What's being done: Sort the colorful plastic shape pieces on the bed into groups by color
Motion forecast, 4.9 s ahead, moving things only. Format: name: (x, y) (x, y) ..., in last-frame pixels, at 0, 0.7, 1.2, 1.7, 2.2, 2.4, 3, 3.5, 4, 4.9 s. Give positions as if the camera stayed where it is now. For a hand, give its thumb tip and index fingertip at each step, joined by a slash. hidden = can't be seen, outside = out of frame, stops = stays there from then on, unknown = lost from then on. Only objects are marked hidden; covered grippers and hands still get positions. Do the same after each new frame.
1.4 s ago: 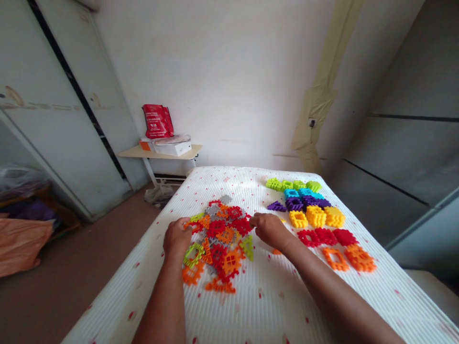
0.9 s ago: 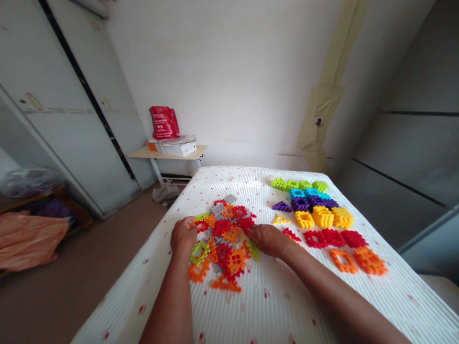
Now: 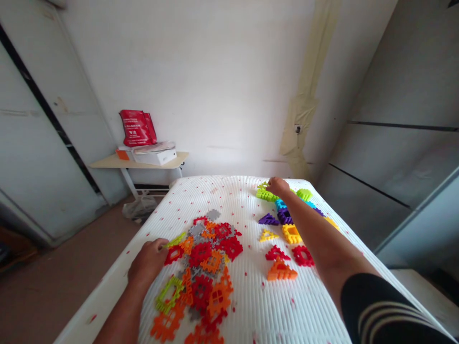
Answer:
lime green triangle piece: (176, 241) (176, 242) (176, 241) (189, 229) (200, 238) (203, 240) (223, 224) (264, 187) (264, 190) (264, 191)
left hand: (166, 248)/(167, 244) (165, 248)/(166, 244) (164, 250)/(167, 248) (181, 243)/(184, 241) (195, 250)/(196, 254) (196, 251)/(196, 256) (200, 248)/(201, 242) (178, 241)/(178, 239) (179, 241)/(178, 240) (160, 239)/(159, 236)
right hand: (268, 189)/(270, 186) (268, 187)/(269, 184) (273, 185)/(271, 181) (225, 229)/(214, 224) (210, 238)/(207, 238) (213, 242)/(209, 238) (232, 226)/(226, 217) (268, 189)/(267, 185) (269, 189)/(268, 186) (164, 319)/(174, 289)

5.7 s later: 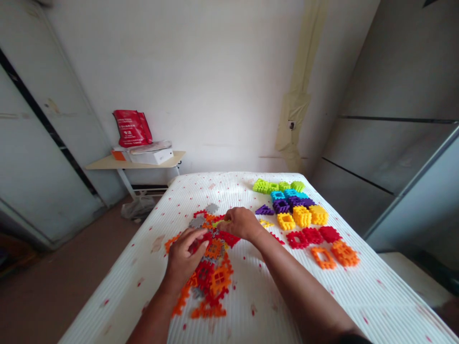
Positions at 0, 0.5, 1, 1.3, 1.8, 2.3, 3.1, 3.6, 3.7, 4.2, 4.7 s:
lime green square frame piece: (217, 225) (212, 234) (208, 231) (203, 230) (200, 233) (268, 181) (273, 183) stops
gray solid square piece: hidden hidden hidden hidden hidden hidden hidden hidden hidden (188, 252) (195, 229)
left hand: (204, 242)/(207, 232) (206, 241)/(206, 242) (199, 237)/(199, 237) (196, 235)/(196, 235) (197, 235)/(196, 241) (185, 231)/(186, 230) (184, 233)/(184, 232) (186, 234)/(186, 234) (185, 237)/(187, 235) (181, 236)/(183, 230) (197, 228)/(198, 221)
right hand: (219, 225)/(226, 223) (207, 235)/(220, 234) (220, 223)/(213, 216) (213, 233)/(207, 220) (203, 243)/(201, 228) (269, 188)/(266, 179) (274, 188)/(272, 182) (271, 187)/(265, 178) (264, 202)/(258, 194) (233, 300)/(238, 310) (232, 302)/(238, 308)

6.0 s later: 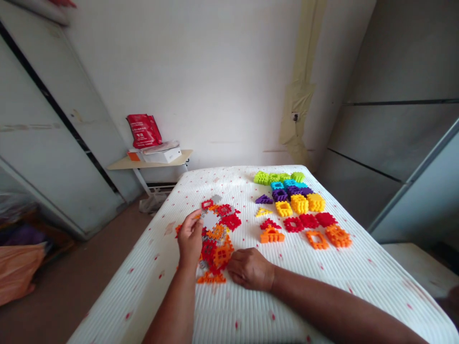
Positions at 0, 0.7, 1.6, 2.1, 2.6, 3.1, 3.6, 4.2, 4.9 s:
gray solid square piece: (209, 221) (200, 223) (227, 236) (235, 243) (239, 239) (234, 191) (238, 192) (236, 192) hidden
gray solid square piece: (216, 199) (216, 199) (216, 199) (216, 199) (216, 199) hidden hidden (216, 197) (237, 190)
left hand: (202, 221)/(200, 212) (191, 221)/(189, 217) (221, 230)/(220, 223) (232, 233)/(229, 224) (235, 233)/(233, 225) (229, 189)/(230, 188) (233, 191)/(235, 189) (215, 196)/(215, 195) (239, 189)/(235, 184)
right hand: (231, 273)/(235, 276) (230, 274)/(236, 275) (236, 256)/(232, 241) (238, 257)/(235, 238) (242, 252)/(240, 236) (247, 259)/(243, 259) (241, 267)/(238, 264) (239, 271)/(238, 273) unknown

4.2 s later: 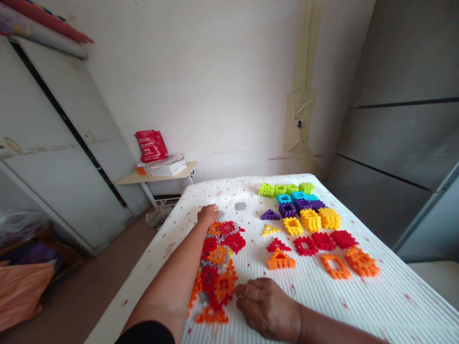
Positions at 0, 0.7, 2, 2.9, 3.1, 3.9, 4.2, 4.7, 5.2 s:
gray solid square piece: (219, 213) (241, 204) (242, 224) (239, 227) stops
red square window piece: (228, 228) (228, 228) (228, 228) (228, 228) (228, 228) (221, 243) (216, 245) (217, 251) (210, 250)
left hand: (218, 212)/(218, 210) (242, 203)/(238, 198) (247, 229)/(238, 221) (199, 238)/(203, 229) (180, 251)/(185, 244) (191, 249)/(195, 242) (204, 252)/(204, 240) (209, 254)/(209, 247) (209, 257)/(209, 258)

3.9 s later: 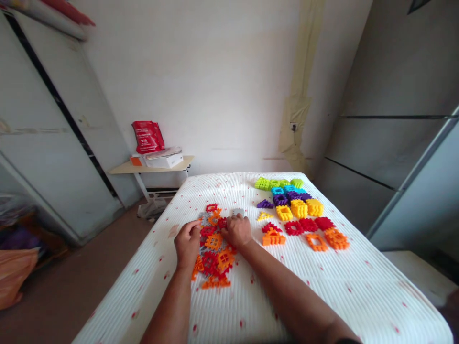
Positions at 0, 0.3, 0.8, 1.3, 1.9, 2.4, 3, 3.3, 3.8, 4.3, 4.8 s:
red square window piece: (223, 224) (218, 223) (221, 227) (217, 225) (213, 228) (220, 230) (313, 223) (311, 222) (308, 224) (307, 223) (311, 224)
red square window piece: (207, 232) (207, 232) (207, 232) (207, 232) (207, 232) (207, 232) (207, 232) (207, 232) (207, 232) (208, 231) (234, 229)
left hand: (198, 226)/(200, 222) (209, 228)/(209, 220) (214, 230)/(213, 227) (215, 232)/(214, 233) (209, 228)/(206, 226) (214, 229)/(211, 226) (201, 224)/(201, 227) (202, 225)/(201, 226) (204, 228)/(207, 226) (210, 235)/(207, 228) (228, 239)/(226, 218)
right hand: (223, 228)/(229, 226) (225, 227)/(227, 230) (225, 227)/(224, 219) (222, 233)/(218, 218) (214, 238)/(216, 225) (222, 240)/(225, 224) (317, 225)/(318, 224) (313, 225)/(316, 228) (309, 226)/(315, 231) (304, 221)/(304, 224) (273, 235)/(267, 228)

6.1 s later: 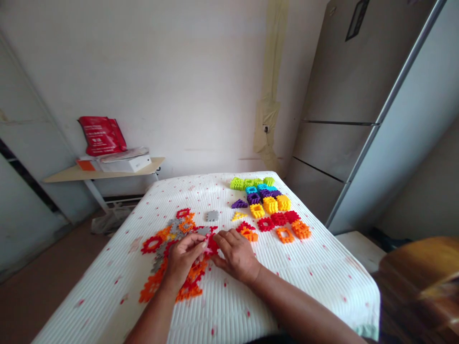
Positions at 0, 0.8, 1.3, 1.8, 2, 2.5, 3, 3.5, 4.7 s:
red square window piece: (212, 245) (279, 218) stops
red square frame piece: (210, 243) (210, 243) (210, 243) (210, 243) (210, 242) (205, 234) (202, 232) (208, 240) (250, 222)
left hand: (204, 242)/(204, 240) (189, 237)/(190, 236) (187, 236)/(189, 237) (200, 248)/(211, 234) (201, 248)/(211, 239) (196, 239)/(198, 227) (198, 240)/(194, 221) (198, 240)/(199, 240) (202, 243)/(203, 239)
right hand: (212, 257)/(211, 238) (281, 219)/(286, 219) (275, 219)/(282, 219) (271, 211)/(274, 209) (262, 214)/(262, 214) (242, 228)/(239, 228) (213, 238)/(209, 238) (214, 237)/(211, 230) (250, 225)/(248, 220)

